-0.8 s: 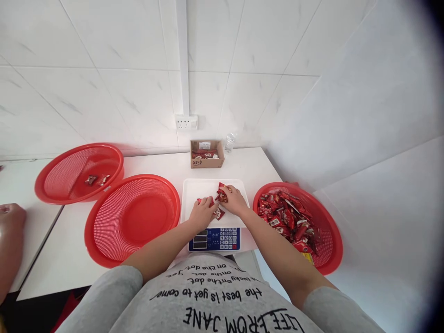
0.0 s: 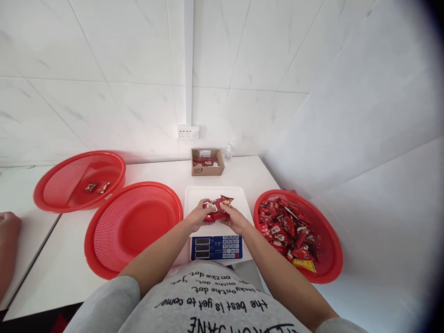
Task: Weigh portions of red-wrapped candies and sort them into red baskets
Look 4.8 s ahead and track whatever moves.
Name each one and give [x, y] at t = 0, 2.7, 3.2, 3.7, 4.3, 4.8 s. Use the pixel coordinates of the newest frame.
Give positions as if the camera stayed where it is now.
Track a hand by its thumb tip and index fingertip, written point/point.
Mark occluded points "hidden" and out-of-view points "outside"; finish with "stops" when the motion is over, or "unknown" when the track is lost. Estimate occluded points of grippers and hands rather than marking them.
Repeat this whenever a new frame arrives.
bunch of red-wrapped candies: [216, 209] [152, 217] stops
bunch of red-wrapped candies: hidden hidden [277, 225] [280, 210] [230, 203] [223, 212]
right hand: [219, 204]/[216, 204] [260, 216]/[268, 203] [273, 228]/[269, 227] [274, 209]/[274, 211] [229, 212]/[227, 202] [228, 208]/[224, 197]

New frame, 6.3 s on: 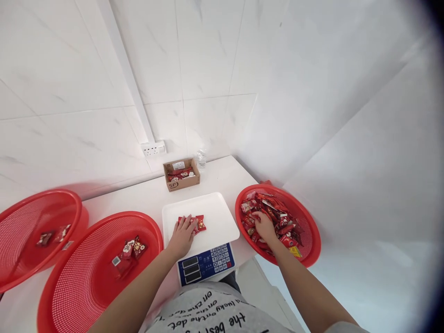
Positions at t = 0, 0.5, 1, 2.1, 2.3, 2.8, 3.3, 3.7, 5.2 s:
left hand: [192, 232]/[197, 220] [196, 240]/[199, 221] [204, 231]/[200, 212] [207, 228]/[202, 211] [208, 229]/[202, 213] [209, 233]/[202, 215] [202, 240]/[197, 217] [196, 231]/[196, 215] [190, 224]/[188, 218]
right hand: [257, 219]/[250, 214] [212, 214]/[208, 209] [209, 224]/[207, 212] [208, 219]/[204, 211] [208, 220]/[206, 210] [226, 227]/[225, 218] [205, 235]/[198, 223] [202, 233]/[197, 221] [218, 230]/[214, 216]

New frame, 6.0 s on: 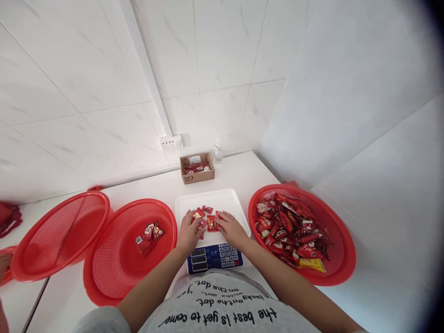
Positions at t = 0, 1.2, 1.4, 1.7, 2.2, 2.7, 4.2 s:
bunch of red-wrapped candies: [207, 220] [207, 220] [207, 220] [207, 220] [214, 224] [218, 224] [210, 222]
left hand: [204, 227]/[202, 223] [204, 221]/[202, 210] [208, 220]/[210, 211] [210, 221]/[212, 215] [207, 216]/[209, 210] [224, 220]/[218, 214] [205, 230]/[202, 213]
right hand: [220, 227]/[214, 221] [216, 232]/[211, 221] [222, 229]/[217, 217] [223, 229]/[218, 217] [223, 230]/[218, 218] [221, 214]/[221, 219] [221, 219]/[221, 210]

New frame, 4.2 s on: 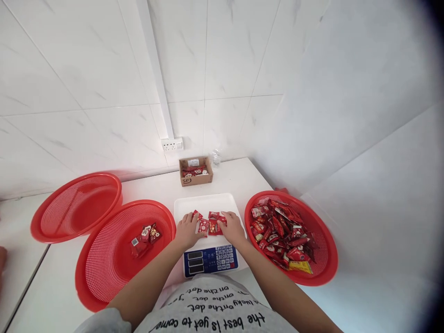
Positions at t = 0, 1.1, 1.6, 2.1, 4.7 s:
bunch of red-wrapped candies: [210, 224] [209, 219] [205, 217] stops
red plastic mesh basket: [77, 207] [77, 207] [77, 207] [77, 207] [123, 197]
left hand: [204, 231]/[200, 215] [209, 226]/[204, 208] [209, 221]/[205, 206] [214, 222]/[212, 210] [103, 225]/[100, 218]
right hand: [219, 221]/[219, 213] [215, 224]/[211, 213] [215, 227]/[212, 210] [240, 232]/[238, 219] [254, 234]/[254, 234]

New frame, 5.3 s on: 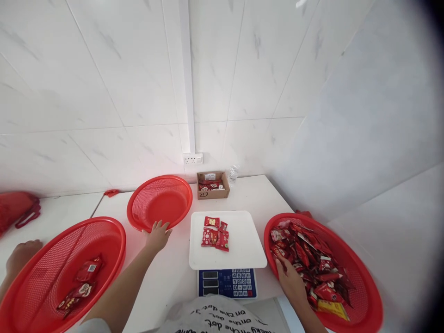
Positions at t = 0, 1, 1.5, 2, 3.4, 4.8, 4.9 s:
bunch of red-wrapped candies: [216, 234] [216, 234] [216, 234] [219, 231] [167, 216] stops
left hand: [170, 228]/[169, 224] [228, 239]/[222, 221] [224, 235]/[221, 218] [213, 241]/[215, 222] [203, 213]/[200, 206] [190, 227]/[182, 215] [197, 234]/[190, 220]
right hand: [277, 260]/[275, 257] [278, 258]/[273, 255] [269, 260]/[273, 252] [272, 257]/[272, 254] [273, 257]/[270, 257] [274, 256]/[269, 253] [274, 256]/[273, 247]

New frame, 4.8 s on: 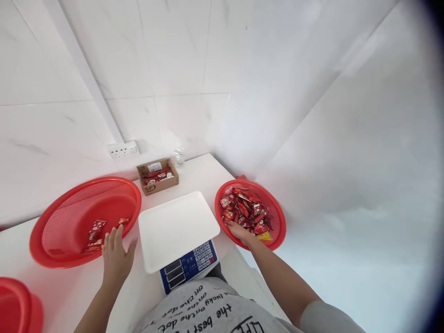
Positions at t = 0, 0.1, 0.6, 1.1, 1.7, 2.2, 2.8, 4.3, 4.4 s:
bunch of red-wrapped candies: hidden hidden hidden [230, 219] [219, 206] [175, 232] [179, 231] stops
left hand: [134, 236]/[121, 225] [145, 240]/[134, 227] [154, 243]/[146, 231] [161, 242]/[157, 231] [159, 245]/[156, 234] [173, 253]/[165, 229] [182, 241]/[175, 219] [178, 236]/[170, 218] [183, 234]/[176, 216]
right hand: [224, 223]/[221, 221] [224, 222]/[223, 215] [225, 224]/[230, 204] [229, 225]/[225, 216] [215, 207]/[215, 198] [190, 222]/[185, 211] [188, 237]/[187, 229] [198, 234]/[192, 228] [208, 228]/[204, 220]

